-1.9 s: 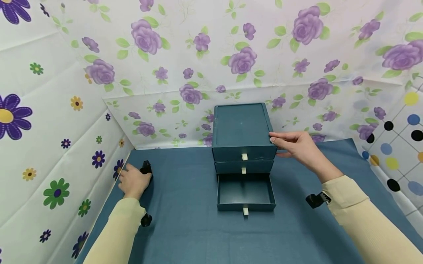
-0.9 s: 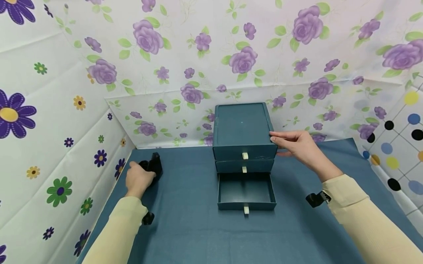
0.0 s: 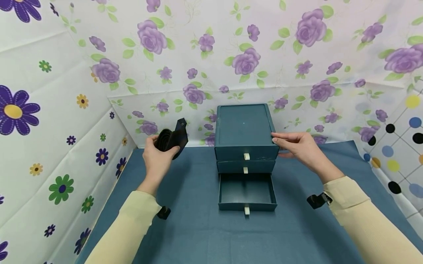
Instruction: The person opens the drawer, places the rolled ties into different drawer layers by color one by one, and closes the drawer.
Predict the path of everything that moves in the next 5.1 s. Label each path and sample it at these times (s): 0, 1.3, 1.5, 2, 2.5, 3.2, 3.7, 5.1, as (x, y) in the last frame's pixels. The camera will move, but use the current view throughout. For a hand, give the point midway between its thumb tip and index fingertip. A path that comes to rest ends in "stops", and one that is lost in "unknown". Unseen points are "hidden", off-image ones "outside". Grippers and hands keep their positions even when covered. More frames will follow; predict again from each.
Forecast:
rolled black tie: (169, 141) (226, 154) (232, 162) (242, 180) (243, 186) (245, 186) (247, 186) (244, 188)
left hand: (168, 140) (225, 153) (230, 162) (238, 178) (238, 184) (238, 184) (240, 183) (247, 199)

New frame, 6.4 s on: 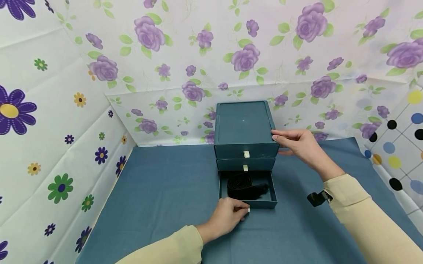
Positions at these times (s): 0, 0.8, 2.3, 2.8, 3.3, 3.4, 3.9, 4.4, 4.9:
rolled black tie: (243, 186) (243, 186) (243, 182) (243, 180) (243, 177) (243, 177) (243, 177) (243, 176) hidden
teal drawer with cream pull tab: (247, 194) (247, 194) (247, 189) (246, 187) (246, 185) (246, 185) (246, 184) stops
left hand: (246, 207) (246, 206) (245, 198) (245, 197) (245, 194) (245, 194) (245, 191) (244, 188) (244, 186)

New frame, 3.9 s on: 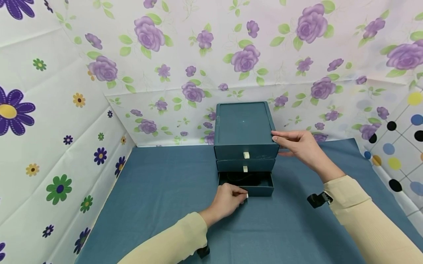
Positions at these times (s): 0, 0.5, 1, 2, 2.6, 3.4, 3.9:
left hand: (245, 192) (244, 189) (244, 187) (244, 182) (243, 180) stops

